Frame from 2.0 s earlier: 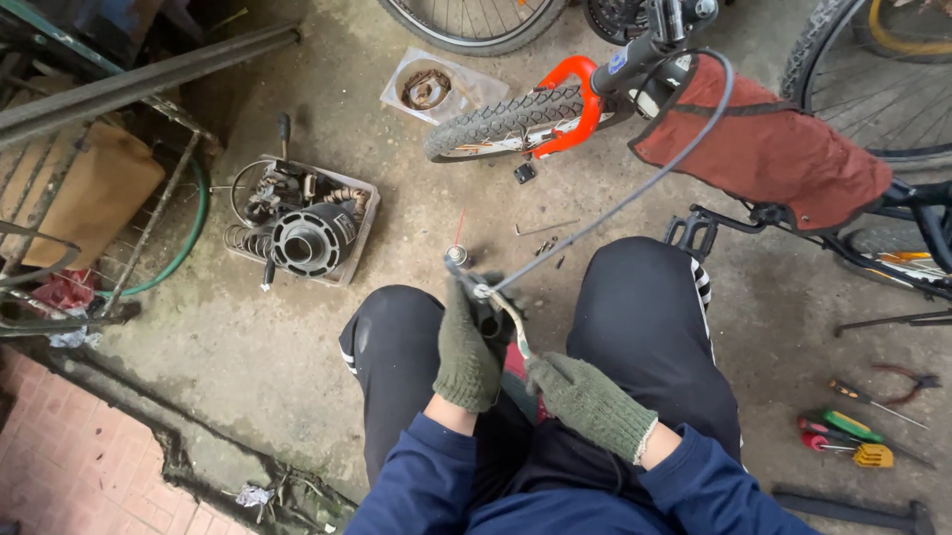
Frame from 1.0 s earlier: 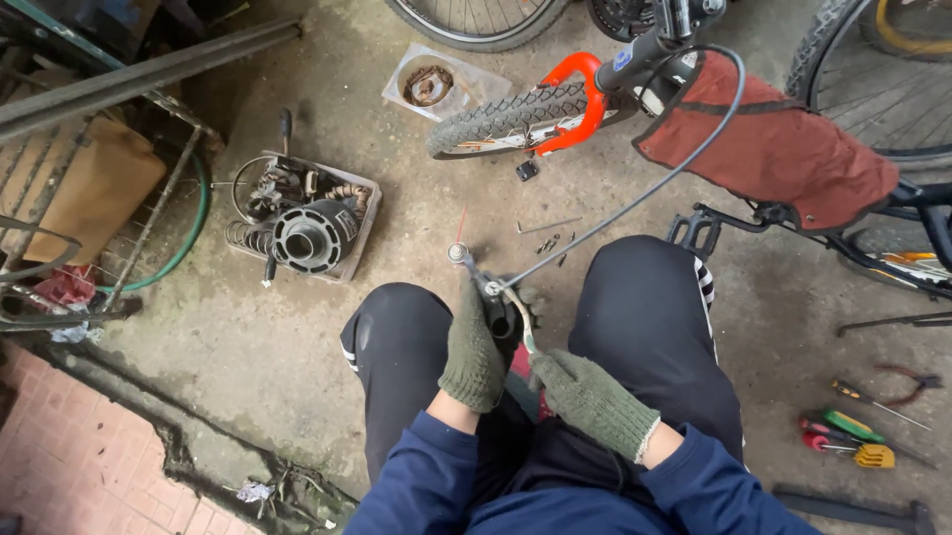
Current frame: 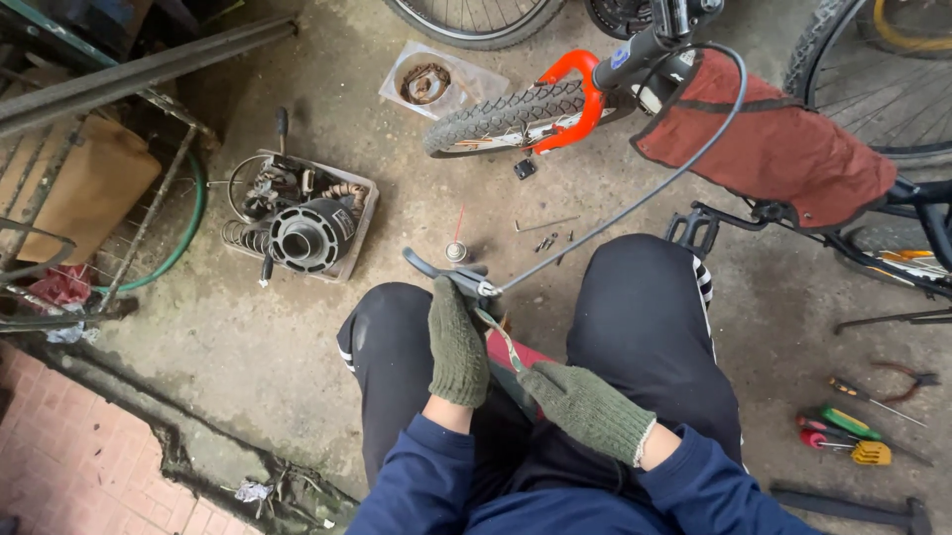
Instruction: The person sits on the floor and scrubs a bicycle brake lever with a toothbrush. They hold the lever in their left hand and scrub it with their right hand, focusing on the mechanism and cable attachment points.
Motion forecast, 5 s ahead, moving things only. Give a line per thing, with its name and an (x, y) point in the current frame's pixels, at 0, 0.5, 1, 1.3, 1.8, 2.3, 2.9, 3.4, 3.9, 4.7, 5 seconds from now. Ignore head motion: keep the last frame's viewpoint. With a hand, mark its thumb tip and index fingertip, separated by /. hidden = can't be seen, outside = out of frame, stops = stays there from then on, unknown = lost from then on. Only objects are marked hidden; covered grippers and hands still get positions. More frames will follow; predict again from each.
gray bicycle brake lever with cable: (464, 282) (508, 295) (501, 292) (473, 283) (494, 290) (486, 289) (456, 280) (469, 281) (487, 285) (482, 286) (495, 287)
left hand: (440, 282)/(484, 274) (500, 302)/(509, 299) (492, 295)/(506, 296) (460, 286)/(486, 283) (479, 291)/(501, 287) (472, 288)/(494, 287) (439, 286)/(474, 278) (454, 286)/(482, 282) (469, 287)/(498, 283) (462, 284)/(495, 279) (482, 286)/(509, 287)

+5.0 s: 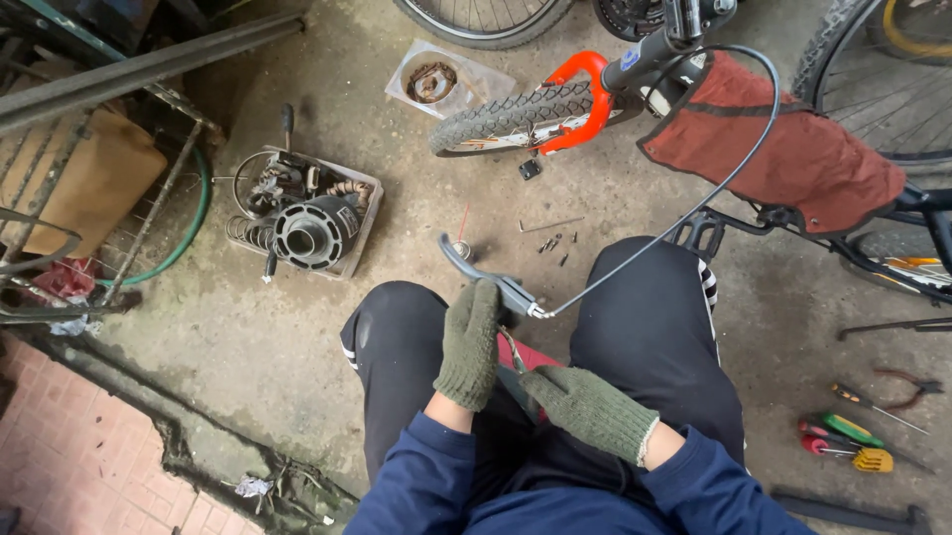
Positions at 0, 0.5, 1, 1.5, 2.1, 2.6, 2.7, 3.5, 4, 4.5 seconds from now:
gray bicycle brake lever with cable: (501, 288) (500, 289) (476, 282) (462, 280) (500, 293) (496, 291) (476, 283) (487, 289) (458, 281) (474, 283)
left hand: (488, 287)/(515, 288) (483, 288)/(509, 285) (454, 283)/(491, 277) (444, 282)/(481, 275) (481, 290)/(510, 287) (480, 288)/(506, 287) (457, 285)/(489, 281) (467, 287)/(499, 283) (439, 283)/(475, 280) (451, 283)/(489, 278)
right hand: (546, 407)/(521, 379) (545, 406)/(518, 379) (544, 406)/(519, 382) (541, 408)/(518, 386) (545, 410)/(518, 383) (547, 408)/(521, 383) (546, 408)/(519, 382) (542, 408)/(519, 387) (541, 406)/(515, 383) (529, 389)/(530, 401)

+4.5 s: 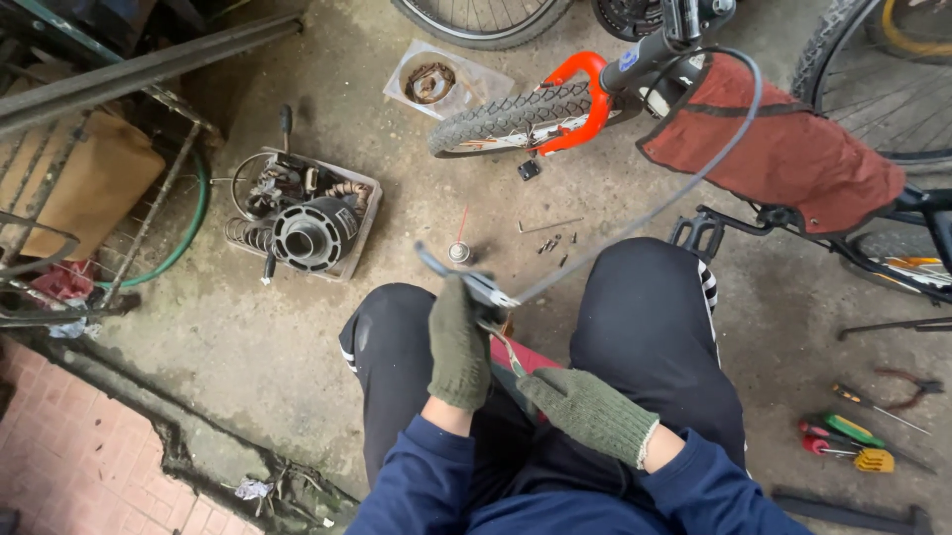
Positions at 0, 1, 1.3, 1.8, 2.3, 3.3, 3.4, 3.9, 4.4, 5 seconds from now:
gray bicycle brake lever with cable: (474, 284) (495, 292) (477, 288) (474, 286) (480, 288) (482, 289) (466, 285) stops
left hand: (452, 283)/(490, 279) (474, 289)/(508, 287) (456, 286)/(495, 280) (455, 285)/(492, 280) (462, 286)/(496, 281) (460, 286)/(497, 280) (444, 283)/(483, 276) (439, 280)/(481, 278) (436, 279)/(478, 279) (437, 279)/(470, 288)
right hand: (529, 390)/(530, 402) (534, 397)/(527, 400) (541, 408)/(517, 386) (529, 390)/(534, 407) (539, 405)/(519, 390) (543, 408)/(517, 386) (539, 407)/(517, 388) (528, 384)/(537, 412) stops

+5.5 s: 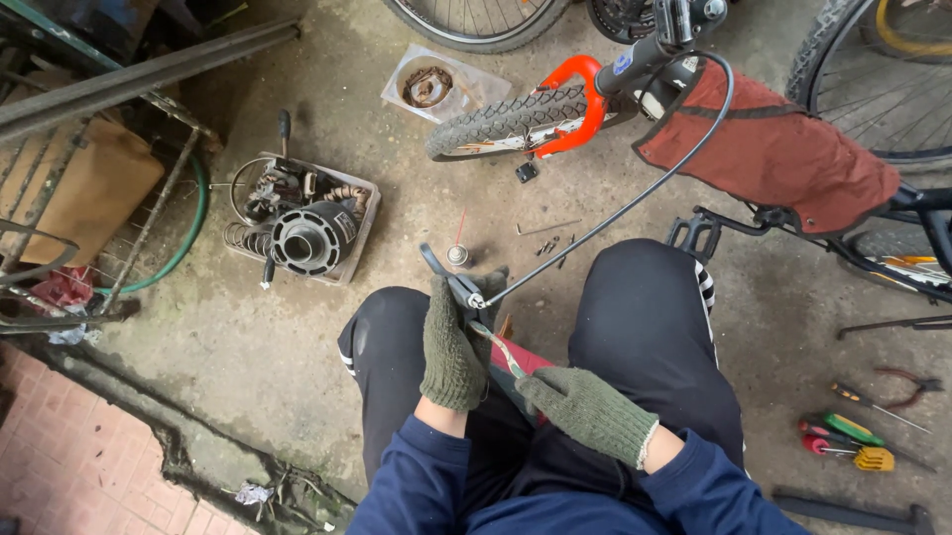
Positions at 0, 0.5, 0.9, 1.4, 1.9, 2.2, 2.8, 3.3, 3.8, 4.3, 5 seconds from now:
gray bicycle brake lever with cable: (461, 290) (462, 289) (458, 290) (457, 290) (457, 289) (455, 288) (483, 290) (502, 297) (475, 287) (456, 286) (463, 281)
left hand: (438, 284)/(474, 287) (437, 284)/(483, 281) (431, 285)/(476, 277) (416, 288)/(482, 266) (400, 293)/(482, 270) (417, 286)/(480, 269) (474, 293)/(496, 285) (490, 295)/(510, 287) (460, 286)/(487, 280) (447, 288)/(476, 280) (448, 283)/(476, 277)
right hand: (524, 388)/(535, 409) (523, 386)/(534, 413) (528, 393)/(527, 406) (531, 400)/(520, 402) (528, 393)/(527, 407) (525, 386)/(534, 414) (534, 395)/(527, 393) (536, 400)/(524, 392) (527, 383)/(537, 409) (528, 392)/(527, 398) (538, 408)/(517, 388)

